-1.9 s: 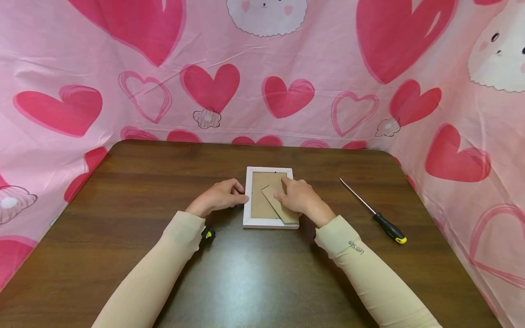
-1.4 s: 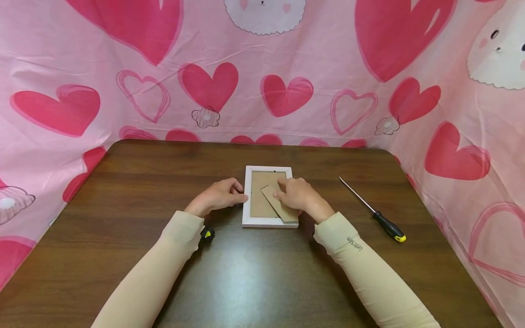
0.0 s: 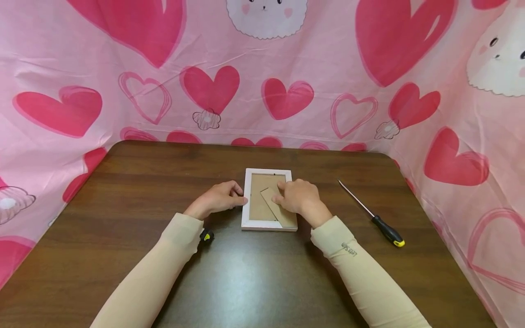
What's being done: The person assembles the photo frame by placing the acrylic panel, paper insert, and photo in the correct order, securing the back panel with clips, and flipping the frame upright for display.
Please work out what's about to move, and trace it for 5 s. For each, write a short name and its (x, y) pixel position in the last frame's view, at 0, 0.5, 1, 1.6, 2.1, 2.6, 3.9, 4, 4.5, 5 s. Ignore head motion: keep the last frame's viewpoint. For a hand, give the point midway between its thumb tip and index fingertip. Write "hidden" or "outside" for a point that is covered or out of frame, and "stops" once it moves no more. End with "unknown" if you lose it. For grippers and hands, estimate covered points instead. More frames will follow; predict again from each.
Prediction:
screwdriver with black and yellow handle: (372, 216) (372, 216) (371, 215) (369, 213) (374, 214) (361, 197) (318, 186) (318, 186) (318, 180) (316, 169)
right hand: (274, 191) (278, 187) (335, 194) (374, 216) (377, 221) (365, 205) (323, 191) (323, 190) (321, 183) (318, 173)

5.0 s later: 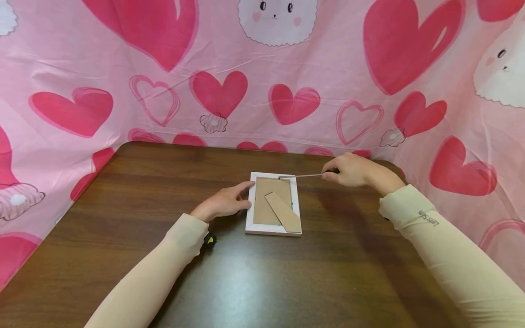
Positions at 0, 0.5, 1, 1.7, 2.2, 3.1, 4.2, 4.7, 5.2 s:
screwdriver with black and yellow handle: (322, 174) (322, 170) (317, 167) (311, 168) (312, 163) (313, 159) (311, 165) (314, 164) (313, 171)
right hand: (324, 178) (323, 175) (321, 169) (320, 170) (320, 166) (322, 161) (317, 169) (317, 164) (314, 172)

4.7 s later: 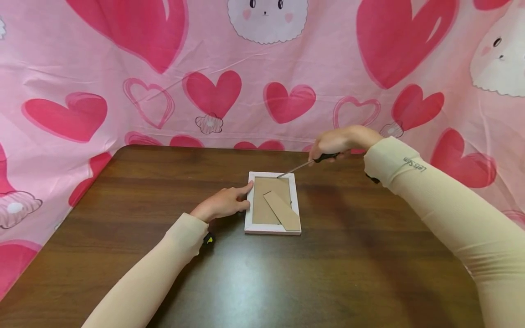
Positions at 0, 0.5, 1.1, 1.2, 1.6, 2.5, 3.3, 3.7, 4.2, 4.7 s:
screwdriver with black and yellow handle: (310, 162) (309, 168) (307, 173) (306, 174) (304, 178) hidden (298, 199) (296, 201) (298, 203) (301, 201)
right hand: (313, 162) (310, 169) (309, 176) (308, 176) (306, 180) unknown

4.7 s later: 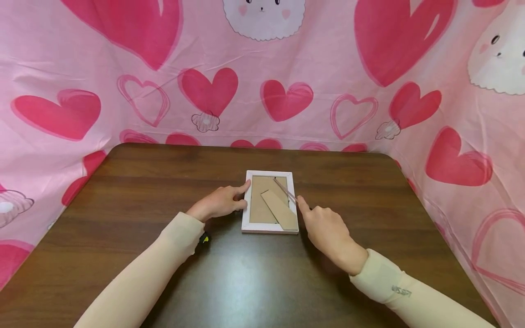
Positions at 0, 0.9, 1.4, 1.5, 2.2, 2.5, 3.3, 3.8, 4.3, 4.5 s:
screwdriver with black and yellow handle: (298, 200) (297, 198) (297, 200) (297, 197) (293, 191) (287, 189) (282, 189) (282, 188) (279, 187) (276, 186)
right hand: (305, 209) (305, 207) (305, 210) (305, 210) (296, 195) (289, 191) (287, 193) (289, 193) (284, 191) (284, 187)

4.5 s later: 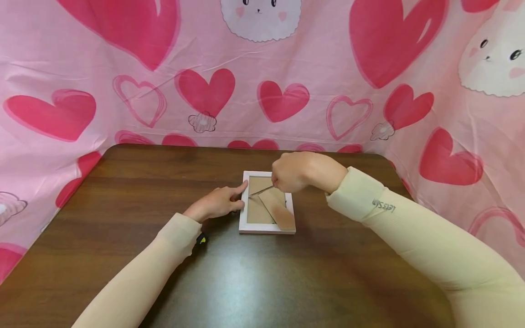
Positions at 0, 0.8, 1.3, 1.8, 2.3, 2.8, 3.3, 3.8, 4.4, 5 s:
screwdriver with black and yellow handle: (273, 186) (266, 186) (278, 188) (286, 196) (287, 206) stops
right hand: (281, 187) (275, 185) (281, 193) (289, 203) (291, 213) stops

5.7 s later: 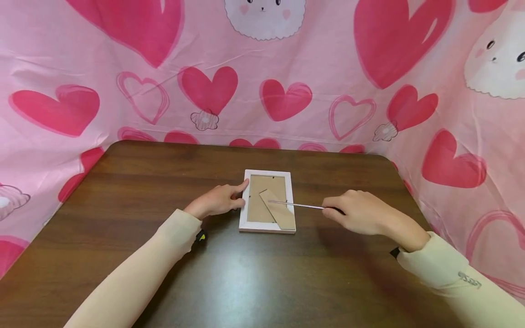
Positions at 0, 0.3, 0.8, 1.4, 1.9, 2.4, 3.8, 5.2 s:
screwdriver with black and yellow handle: (322, 208) (332, 213) (327, 221) (328, 222) (326, 223) (323, 221) (317, 218) (332, 196)
right hand: (330, 216) (338, 224) (338, 227) (337, 229) (337, 230) (334, 228) (329, 220) (343, 200)

